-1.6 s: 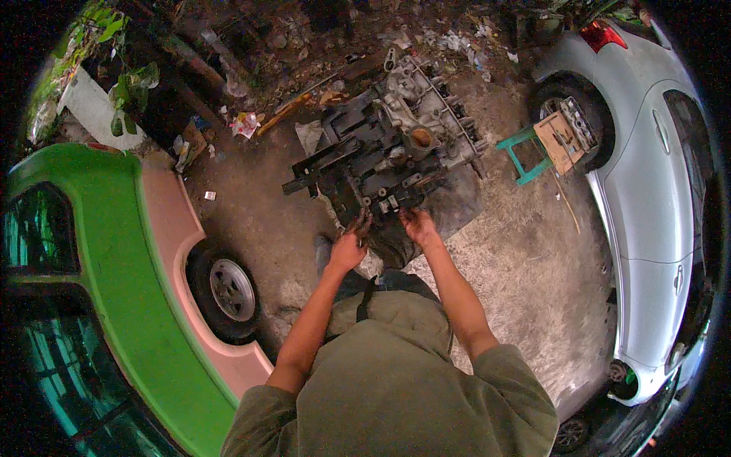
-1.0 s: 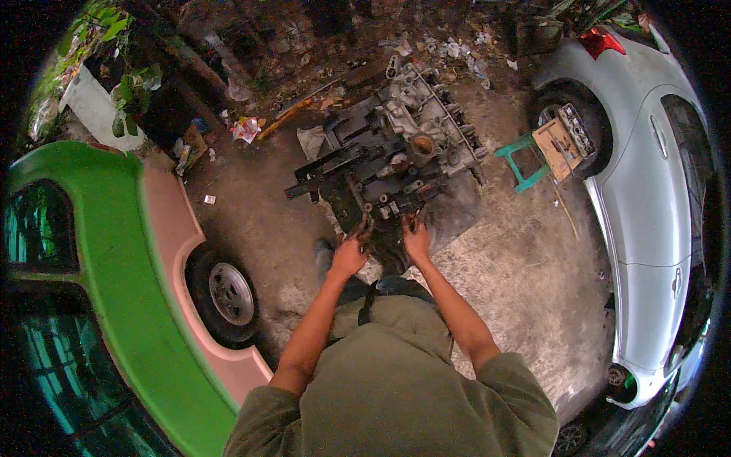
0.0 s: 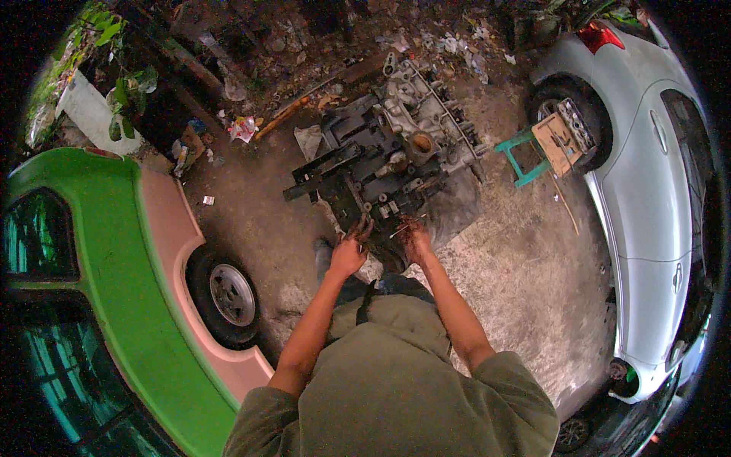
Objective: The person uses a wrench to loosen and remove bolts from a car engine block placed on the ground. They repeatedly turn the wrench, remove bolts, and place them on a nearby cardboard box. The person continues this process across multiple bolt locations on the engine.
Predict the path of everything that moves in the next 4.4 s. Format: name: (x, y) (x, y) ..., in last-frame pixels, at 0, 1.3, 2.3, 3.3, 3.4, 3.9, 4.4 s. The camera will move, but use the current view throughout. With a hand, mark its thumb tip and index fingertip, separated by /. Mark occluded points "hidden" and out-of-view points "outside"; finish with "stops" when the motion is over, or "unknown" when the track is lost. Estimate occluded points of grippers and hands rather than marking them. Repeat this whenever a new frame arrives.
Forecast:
right hand: (411, 216)/(404, 214) (417, 213)/(410, 212) (423, 216)/(416, 215) (408, 216)/(406, 212) (394, 231)/(393, 222) (400, 223)/(400, 223) (405, 227)/(403, 228)

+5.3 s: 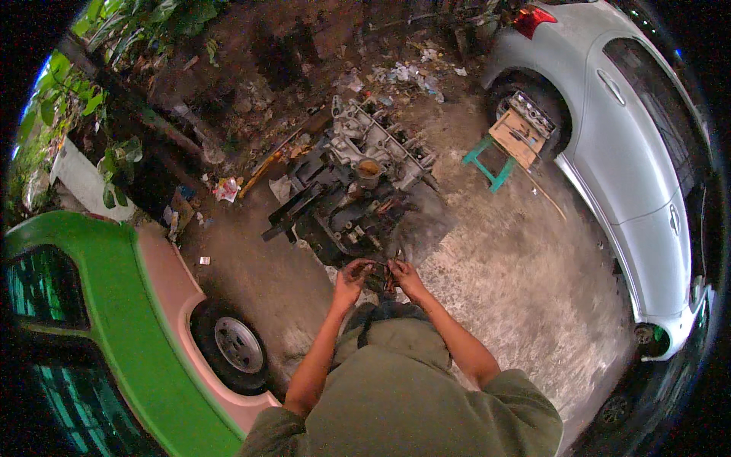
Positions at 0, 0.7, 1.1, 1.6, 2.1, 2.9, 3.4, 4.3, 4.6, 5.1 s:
silver combination wrench: (399, 262) (428, 311) (504, 267) (550, 227) (569, 180) (540, 164) (532, 160) (555, 142) (540, 172) (513, 205)
bunch of dark bolts: (372, 271) (415, 319) (487, 268) (541, 219) (566, 170) (536, 161) (525, 153) (533, 140) stops
left hand: (371, 269)/(373, 263) (417, 318)/(416, 313) (481, 265)/(480, 265) (539, 216)/(536, 218) (562, 168)/(559, 166) (540, 151)/(539, 154) (531, 147)/(531, 144) (545, 145)/(545, 144) (536, 184)/(535, 183) (497, 244)/(495, 242)
right hand: (389, 264)/(388, 269) (424, 310)/(419, 318) (502, 266)/(492, 275) (546, 224)/(542, 229) (567, 180)/(567, 175) (536, 164)/(536, 164) (528, 159)/(527, 162) (554, 138)/(550, 141) (542, 170)/(537, 170) (519, 197)/(511, 200)

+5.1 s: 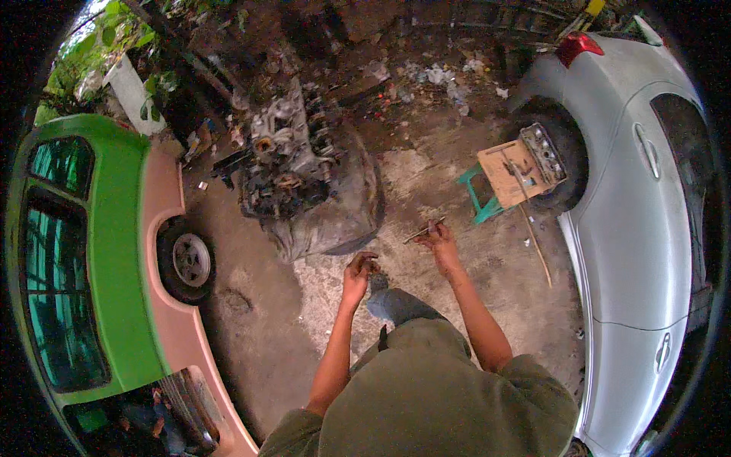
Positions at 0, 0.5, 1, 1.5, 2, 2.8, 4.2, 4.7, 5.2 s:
silver combination wrench: (424, 231) (346, 230) (317, 232) (292, 248) (303, 230) (314, 218) (320, 209) (320, 212) (312, 214)
left hand: (371, 260)/(375, 258) (285, 252)/(292, 250) (253, 215)/(261, 216) (248, 208)/(254, 210) (263, 195)/(268, 190) (259, 182)/(263, 180) (275, 188)/(276, 164) (281, 188)/(281, 172) (279, 194)/(280, 178)
right hand: (430, 224)/(429, 225) (353, 228)/(354, 228) (324, 236)/(325, 235) (293, 255)/(296, 248) (305, 223)/(307, 218) (317, 211)/(316, 212) (320, 210)/(323, 211) (324, 213)/(328, 214) (309, 218)/(321, 214)

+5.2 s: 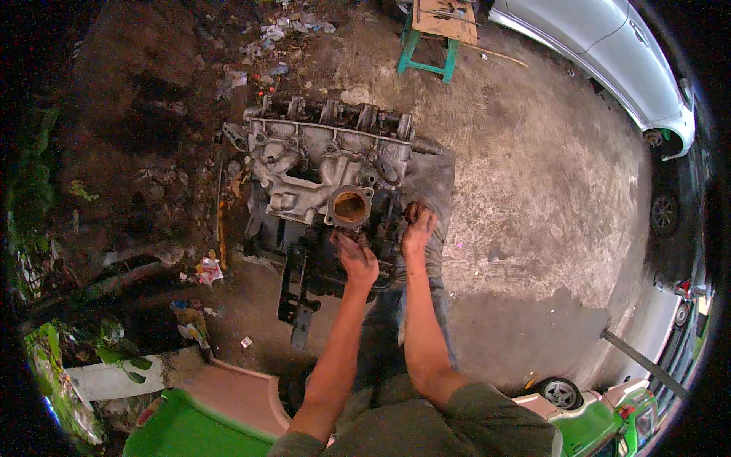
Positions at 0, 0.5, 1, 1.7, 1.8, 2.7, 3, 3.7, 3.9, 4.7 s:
silver combination wrench: (409, 214) (410, 265) (410, 240) (405, 234) (404, 233) (437, 236) (464, 242) (431, 230) (432, 230) (420, 212)
left hand: (360, 245)/(341, 231) (363, 239)/(343, 227) (362, 234)/(345, 225) (393, 256)/(383, 247) (394, 256)/(384, 247) (395, 263)/(393, 256) (424, 256)/(424, 242) (414, 253)/(410, 244) (418, 261)/(414, 249) (382, 258)/(381, 249)
right hand: (412, 219)/(417, 203) (403, 273)/(413, 262) (438, 247)/(427, 249) (415, 244)/(414, 229) (415, 245)/(414, 228) (439, 233)/(441, 227) (473, 235)/(474, 231) (448, 209)/(442, 215) (433, 230)/(429, 235) (419, 215)/(417, 210)

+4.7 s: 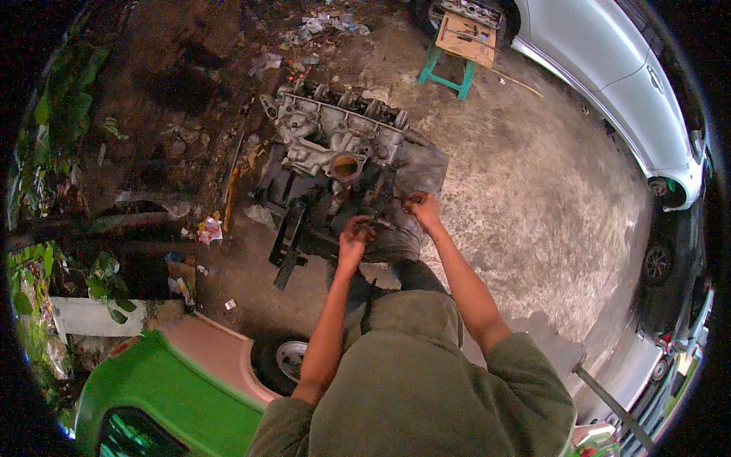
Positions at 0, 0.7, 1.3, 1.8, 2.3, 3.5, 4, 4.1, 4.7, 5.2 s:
silver combination wrench: (409, 200) (401, 189) (402, 180) (393, 212) (416, 199) (399, 199) (415, 201) (413, 195) (404, 183) (398, 196)
left hand: (367, 226)/(368, 219) (366, 224)/(369, 216) (368, 226)/(370, 218) (367, 228)/(370, 220) (367, 227)/(370, 221) (377, 235)/(371, 205) stops
right hand: (407, 203)/(407, 199) (406, 186)/(408, 179) (400, 188)/(403, 175) (404, 226)/(396, 211) (415, 194)/(416, 193) (399, 202)/(399, 189) (414, 200)/(414, 195) (414, 194)/(414, 189) (402, 182)/(399, 176) (398, 207)/(401, 187)

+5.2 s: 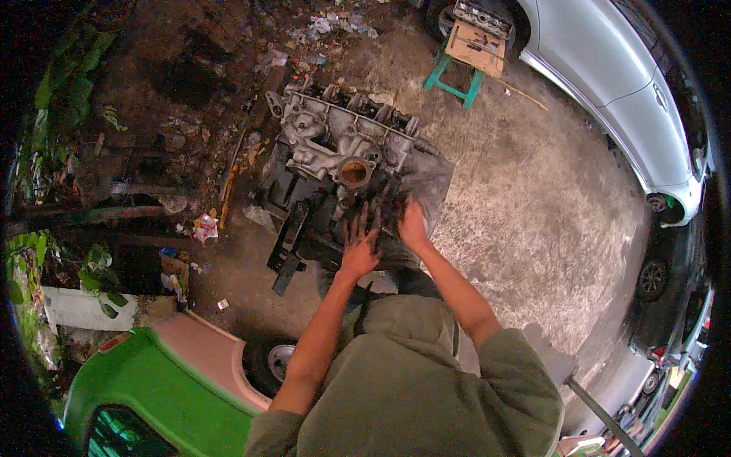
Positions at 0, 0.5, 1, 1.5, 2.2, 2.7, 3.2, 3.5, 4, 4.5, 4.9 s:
silver combination wrench: (401, 203) (420, 210) (412, 191) (406, 193) (414, 211) (408, 202) (407, 197) (406, 193) (404, 217) (409, 208) (406, 197)
right hand: (401, 215)/(404, 195) (417, 210)/(417, 203) (410, 190)/(409, 185) (408, 183)/(405, 182) (415, 218)/(415, 206) (410, 195)/(406, 190) (407, 189)/(400, 188) (405, 189)/(404, 187) (404, 223)/(405, 209) (417, 195)/(410, 197) (410, 189)/(403, 188)

